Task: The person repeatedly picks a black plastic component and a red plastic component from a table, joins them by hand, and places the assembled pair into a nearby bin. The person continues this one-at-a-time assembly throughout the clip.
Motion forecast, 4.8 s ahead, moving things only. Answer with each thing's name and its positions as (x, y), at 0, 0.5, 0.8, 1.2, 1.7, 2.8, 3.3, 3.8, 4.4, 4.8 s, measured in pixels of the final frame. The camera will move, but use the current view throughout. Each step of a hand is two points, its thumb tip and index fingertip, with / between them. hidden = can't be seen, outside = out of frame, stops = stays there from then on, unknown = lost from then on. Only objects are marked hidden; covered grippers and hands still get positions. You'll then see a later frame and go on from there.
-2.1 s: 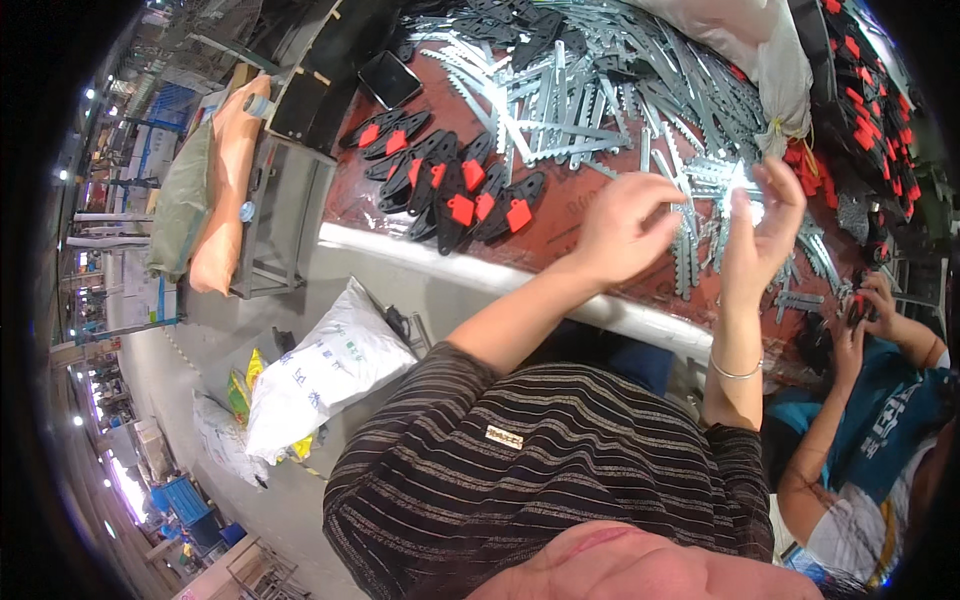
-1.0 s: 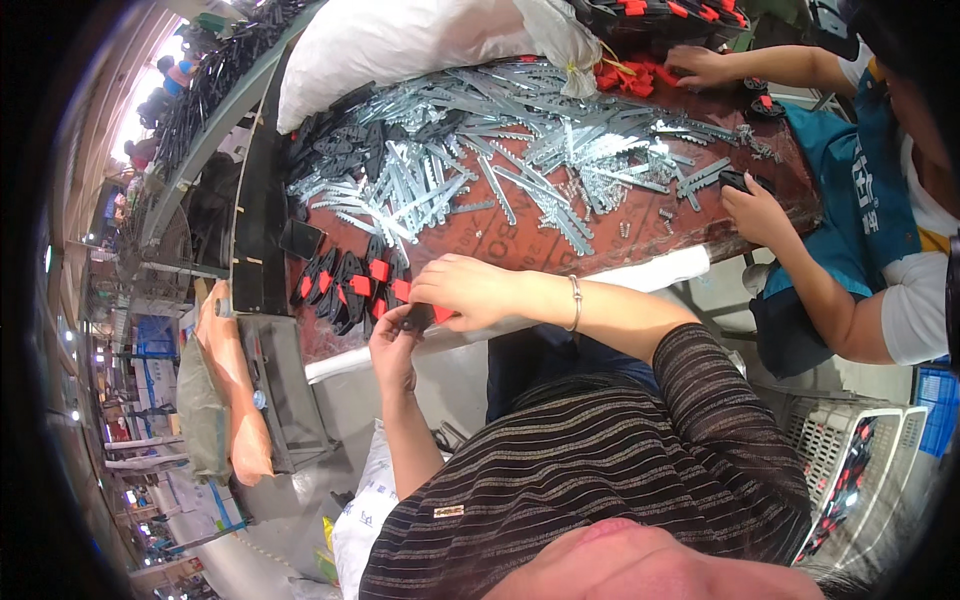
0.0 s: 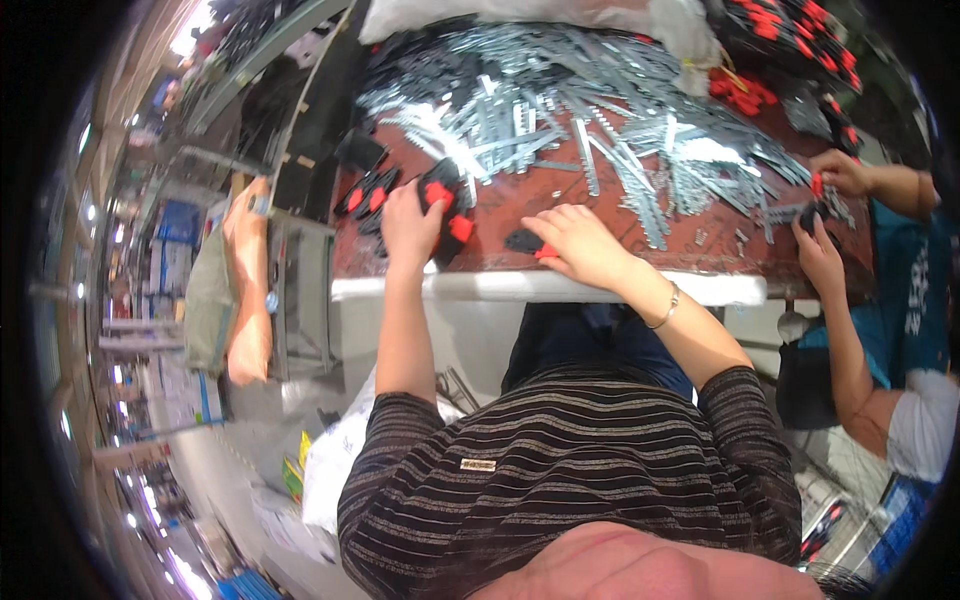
stack of black and red plastic parts: (534, 244) (534, 243) (529, 212) (525, 235) (506, 247) (462, 246) (490, 248) (486, 227) (505, 218) (509, 204)
black plastic part with red tab: (437, 187) (443, 186) (466, 201) (521, 252) hidden hidden hidden hidden hidden hidden
left hand: (435, 202)/(409, 180) (443, 208)/(423, 183) (458, 225)/(447, 196) (528, 260)/(523, 236) (452, 255)/(433, 236) (463, 258)/(451, 230) (454, 260)/(451, 228) (468, 253)/(465, 232) (491, 234)/(473, 198) (529, 202)/(499, 175)
right hand: (546, 258)/(530, 221) (547, 256)/(533, 216) (542, 233)/(526, 184) (541, 256)/(511, 210) (543, 256)/(512, 222) (498, 239)/(480, 217) (533, 246)/(515, 223) (537, 229)/(517, 193) (543, 223)/(531, 187) (540, 233)/(540, 183)

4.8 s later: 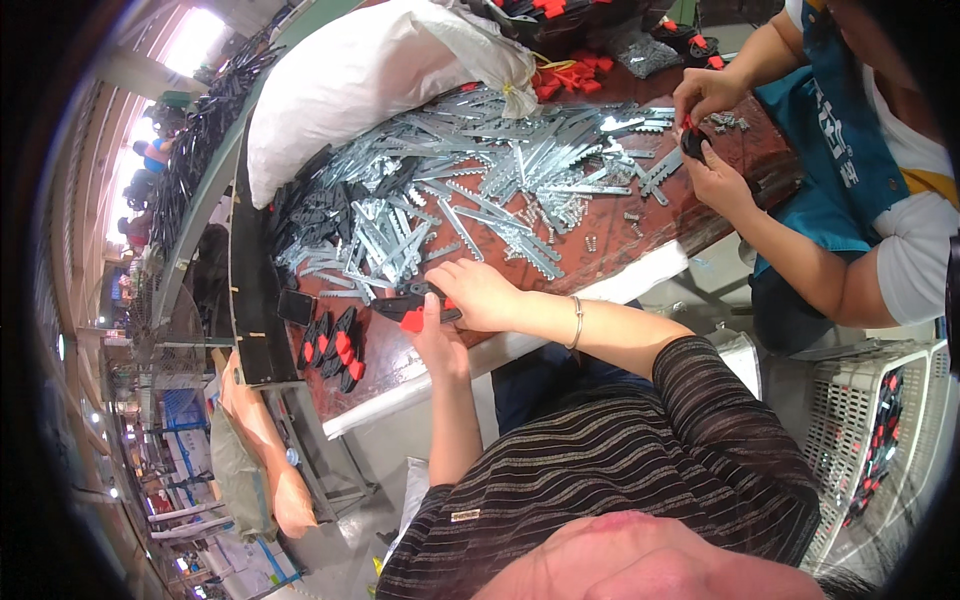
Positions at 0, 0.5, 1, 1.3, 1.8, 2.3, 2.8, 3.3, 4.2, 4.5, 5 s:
stack of black and red plastic parts: (415, 310) (461, 257) (487, 269) (485, 272) (468, 283) (460, 295) (456, 309) (440, 317) (436, 309) (437, 304) (435, 319)
left hand: (429, 301)/(398, 289) (483, 280)/(422, 247) (511, 309)/(447, 260) (489, 318)/(454, 261) (488, 303)/(439, 265) (480, 331)/(441, 268) (463, 332)/(445, 277) (450, 341)/(416, 294) (452, 335)/(408, 294) (452, 331)/(405, 289) (453, 347)/(413, 309)
right hand: (455, 319)/(431, 280) (460, 299)/(469, 237) (487, 267)/(490, 229) (470, 272)/(481, 243) (473, 271)/(478, 262) (460, 277)/(461, 273) (469, 327)/(427, 268) (460, 332)/(418, 284) (459, 333)/(428, 267) (458, 329)/(430, 268) (463, 339)/(434, 292)

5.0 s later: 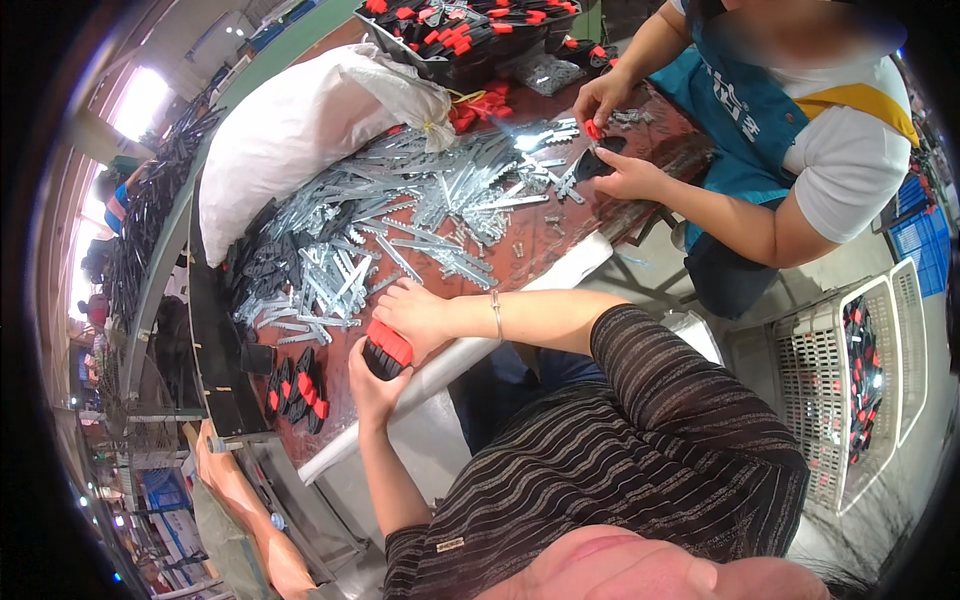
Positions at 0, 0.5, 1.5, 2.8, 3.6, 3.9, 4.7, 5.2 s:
stack of black and red plastic parts: (389, 345) (399, 350) (412, 278) outside outside outside hidden hidden
left hand: (409, 370)/(367, 338) (412, 363)/(372, 335) (387, 276)/(384, 256) (444, 267)/(421, 243) (444, 271)/(428, 252) (445, 272)/(429, 252) (444, 269)/(431, 251) (446, 253)/(434, 242)
right hand: (417, 360)/(384, 319) (418, 353)/(380, 328) (428, 294)/(400, 242) outside outside outside outside outside

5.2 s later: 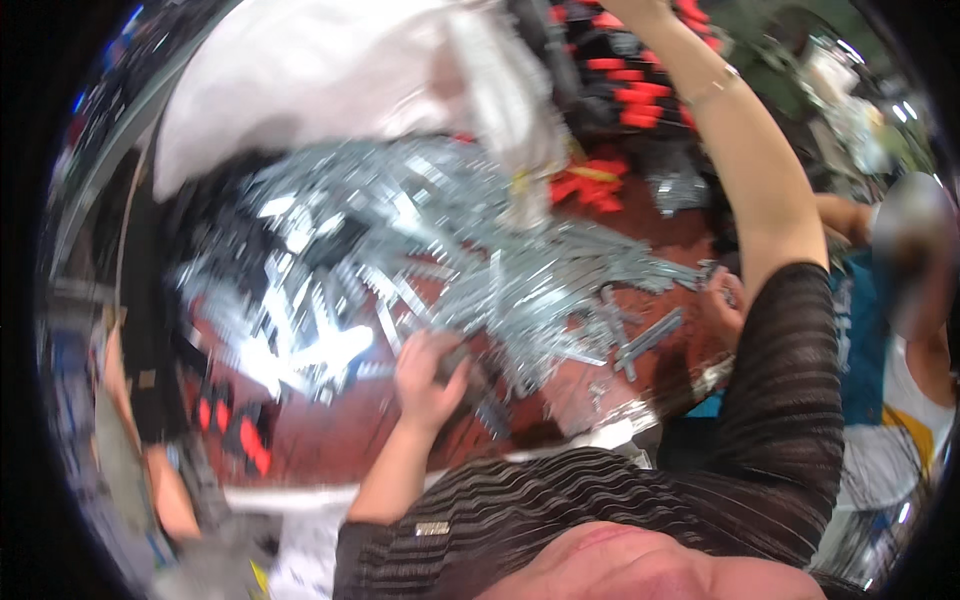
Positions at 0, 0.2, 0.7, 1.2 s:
left hand: (459, 364)/(450, 347) (466, 360)/(458, 345) (253, 325)/(223, 306) (204, 316)/(178, 321)
right hand: outside (426, 70)/(407, 20) (481, 442)/(463, 442) (451, 461)/(438, 458)

